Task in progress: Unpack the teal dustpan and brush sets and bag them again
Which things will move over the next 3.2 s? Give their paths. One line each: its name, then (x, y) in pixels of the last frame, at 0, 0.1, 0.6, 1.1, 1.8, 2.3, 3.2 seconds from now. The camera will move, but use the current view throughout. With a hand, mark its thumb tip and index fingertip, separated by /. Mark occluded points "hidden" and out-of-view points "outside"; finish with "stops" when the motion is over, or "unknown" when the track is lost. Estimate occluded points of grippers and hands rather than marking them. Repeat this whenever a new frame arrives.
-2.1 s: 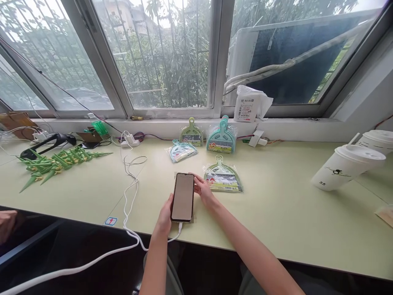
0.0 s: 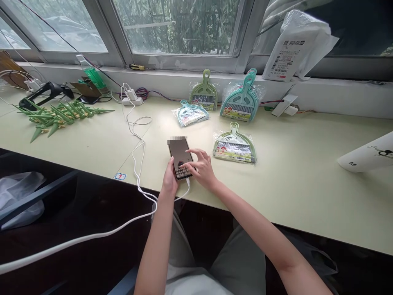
black smartphone with white cable: (181, 158) (182, 158) (182, 158) (182, 158) (182, 157) (182, 156) (174, 154)
left hand: (174, 157)/(181, 154) (175, 157)/(182, 155) (175, 157)/(181, 155) (175, 157)/(181, 155) (175, 157)/(181, 155) (173, 156)/(180, 153) (166, 145)/(170, 147)
right hand: (186, 165)/(181, 168) (189, 160)/(183, 164) (189, 161)/(183, 168) (190, 160)/(184, 169) (199, 158)/(189, 155) (196, 156)/(189, 156) (196, 156)/(189, 155)

